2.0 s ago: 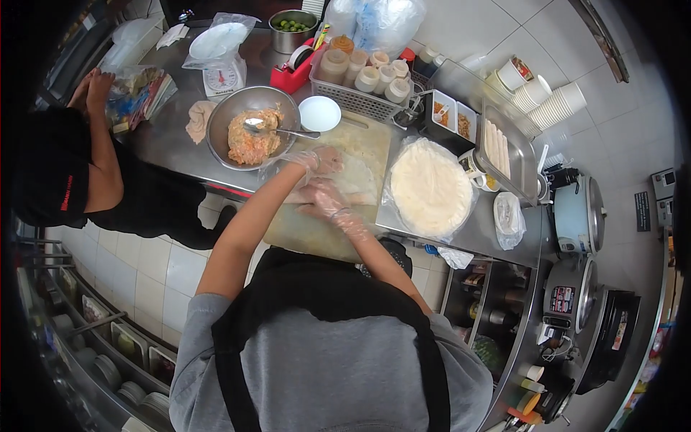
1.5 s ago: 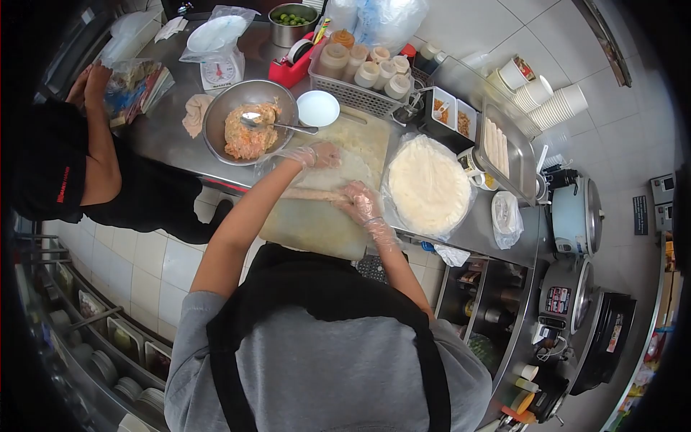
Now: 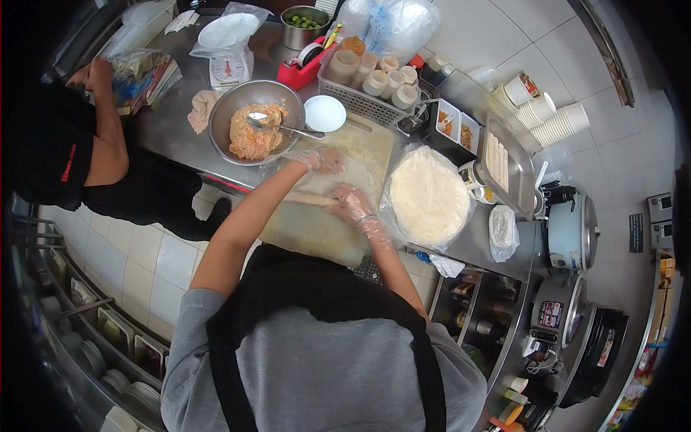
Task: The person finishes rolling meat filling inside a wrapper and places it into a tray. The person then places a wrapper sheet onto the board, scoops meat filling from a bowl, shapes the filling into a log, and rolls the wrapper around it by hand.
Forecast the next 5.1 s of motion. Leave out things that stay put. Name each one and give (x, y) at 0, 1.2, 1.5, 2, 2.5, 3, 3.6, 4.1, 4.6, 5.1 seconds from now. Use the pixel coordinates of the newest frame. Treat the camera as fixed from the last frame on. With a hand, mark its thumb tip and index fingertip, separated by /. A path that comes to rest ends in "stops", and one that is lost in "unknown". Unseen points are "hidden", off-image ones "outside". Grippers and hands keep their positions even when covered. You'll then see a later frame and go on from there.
meat-filled spring roll: (313, 199) (331, 205) (327, 204) (322, 204) (321, 204) (326, 203) (323, 194) (329, 195) stops
left hand: (339, 172)/(328, 169) (317, 213)/(323, 198) (306, 209)/(308, 197) (307, 209)/(308, 196) (302, 208)/(303, 192) (301, 210)/(300, 197) (311, 191)/(314, 182) (351, 211)/(357, 194) stops
right hand: (328, 211)/(331, 196) (341, 212)/(343, 200) (345, 215)/(352, 201) (319, 215)/(324, 193) (311, 209)/(317, 192) (352, 213)/(355, 199) (346, 144)/(342, 125) (335, 132)/(335, 114) (369, 202)/(368, 195) (359, 216)/(370, 196)

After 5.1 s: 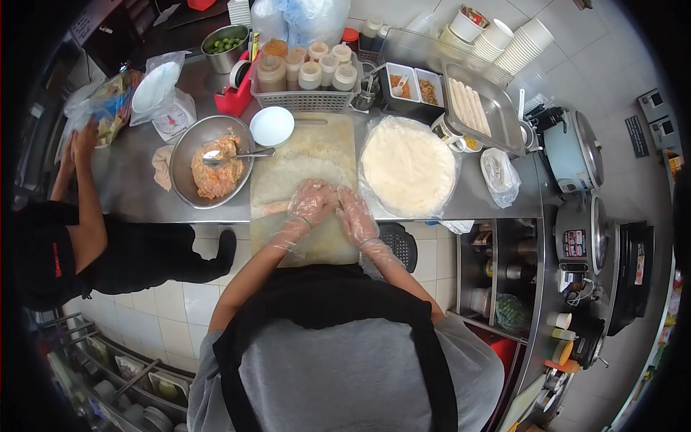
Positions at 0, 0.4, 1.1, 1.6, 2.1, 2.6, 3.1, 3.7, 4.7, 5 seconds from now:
metal spoon: (236, 156) (236, 156) (236, 156) (236, 156) (236, 156) (235, 141) stops
left hand: (331, 206)/(331, 189) (332, 208)/(334, 190) (333, 207)/(336, 178) (323, 213)/(329, 194) (319, 209)/(328, 189) (273, 146)/(273, 141) (276, 138)/(275, 138) (260, 223)/(260, 214) (262, 219)/(260, 207) (268, 227)/(263, 203)
right hand: (340, 213)/(343, 189) (350, 201)/(357, 180) (345, 204)/(343, 189) (336, 198)/(332, 174) (339, 188)/(337, 168) (334, 211)/(336, 195) (335, 212)/(336, 194) (334, 211)/(335, 193) (335, 209)/(336, 192) (322, 207)/(320, 188)

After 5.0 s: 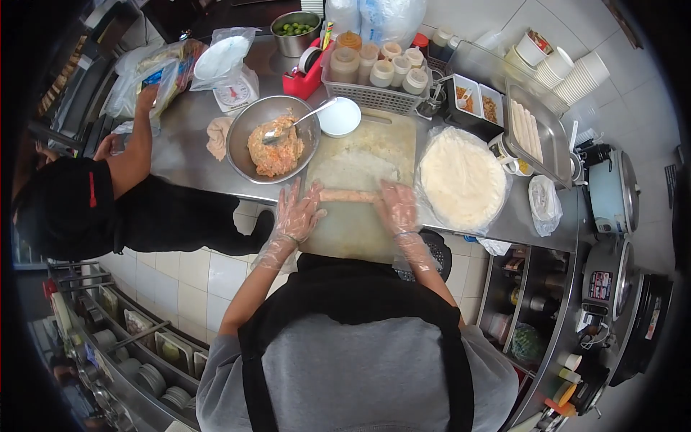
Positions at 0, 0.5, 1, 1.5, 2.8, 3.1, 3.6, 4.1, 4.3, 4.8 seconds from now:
meat-filled spring roll: (349, 195) (354, 196) (356, 198) (351, 197) (357, 188) (357, 182) (355, 174) (354, 192) stops
left hand: (320, 214)/(319, 189) (306, 203)/(309, 193) (334, 211)/(328, 186) (324, 208)/(323, 188) (326, 184)/(324, 177) (324, 193)/(328, 183) (328, 181)/(327, 166) (324, 193)/(327, 181) (322, 188)/(322, 179) (319, 188)/(320, 178)
right hand: (377, 204)/(379, 185) (331, 198)/(326, 187) (328, 174)/(331, 166) (328, 168)/(335, 160) (388, 200)/(390, 190) (390, 193)/(391, 183) (385, 186)/(386, 172) (387, 208)/(386, 196) (379, 181)/(378, 171) (346, 132)/(346, 130)

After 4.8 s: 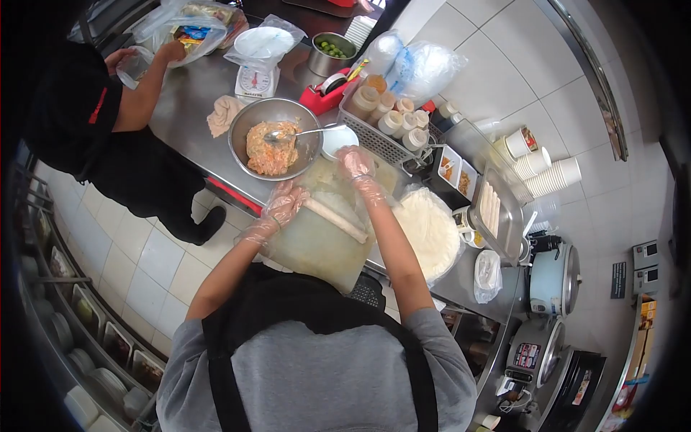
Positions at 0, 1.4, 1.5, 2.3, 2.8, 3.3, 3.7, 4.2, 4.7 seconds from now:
meat-filled spring roll: (333, 218) (332, 217) (332, 217) (333, 217) (342, 216) (344, 209) (355, 203) (371, 187) (374, 212)
left hand: (299, 201)/(303, 192) (298, 203)/(302, 193) (297, 202)/(301, 194) (301, 200)/(304, 193) (316, 204)/(317, 194) (318, 191)/(324, 183) (344, 207)/(354, 191) (374, 201)/(366, 190) (382, 228)/(381, 221)
right hand: (342, 161)/(341, 158) (342, 180)/(343, 168) (339, 166)/(339, 156) (353, 235)/(346, 209) (359, 232)/(364, 225) (367, 225)/(369, 219) (357, 219)/(370, 195) (402, 195)/(405, 179) (379, 213)/(378, 206)

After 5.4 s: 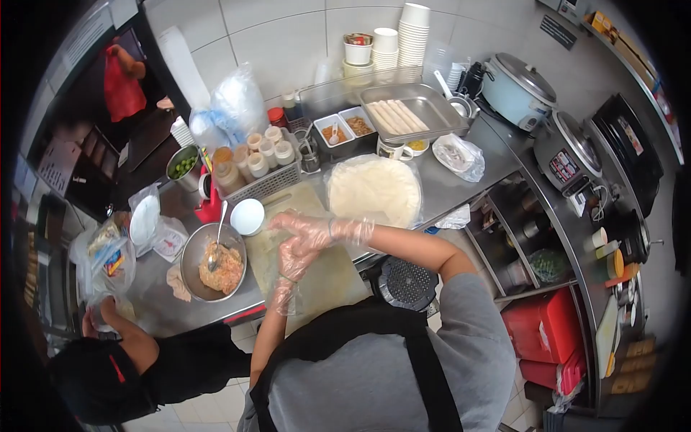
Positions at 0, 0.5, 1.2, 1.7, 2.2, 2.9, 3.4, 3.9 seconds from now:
meat-filled spring roll: (296, 238) (336, 148) (416, 119) (414, 113) stops
thin round wrapper sheet: (375, 194) (375, 194) (375, 194) (375, 194) (373, 195) (376, 189) (354, 152) (303, 278)
left hand: (316, 247)/(310, 245) (259, 165)/(234, 145) (265, 243)/(259, 237) (272, 241)/(273, 236) (292, 241)/(303, 235) (330, 204)/(344, 212) (296, 214)/(321, 212) (258, 285)/(261, 274)
right hand: (292, 257)/(270, 228) (336, 172)/(320, 156) (420, 118)/(417, 117) (377, 177)/(372, 173) (365, 230)/(365, 213) (417, 164)/(405, 149) (355, 129)/(348, 121) (321, 241)/(320, 229)

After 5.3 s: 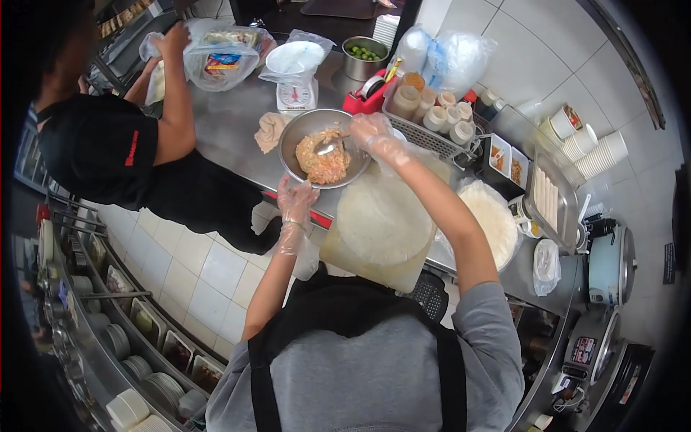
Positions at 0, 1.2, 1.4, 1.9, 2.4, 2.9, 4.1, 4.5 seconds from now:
metal spoon: (343, 139) (328, 145) (334, 155) (374, 145) (353, 147) (341, 146) (338, 153) (354, 146)
lump of meat filling: hidden (299, 150) (304, 159) (286, 89) (293, 57) stops
left hand: (308, 185)/(289, 176) (286, 147)/(310, 139) (289, 149)/(310, 140) (269, 80)/(287, 75) (301, 59)/(301, 50) (291, 107)/(288, 89) (293, 150)/(301, 148) (294, 147)/(303, 143)
right hand: (359, 135)/(360, 133) (344, 158)/(343, 152) (355, 161)/(348, 148) (378, 152)/(377, 141) (363, 159)/(366, 153) (356, 157)/(350, 149) (355, 161)/(355, 162) (365, 151)/(365, 150)

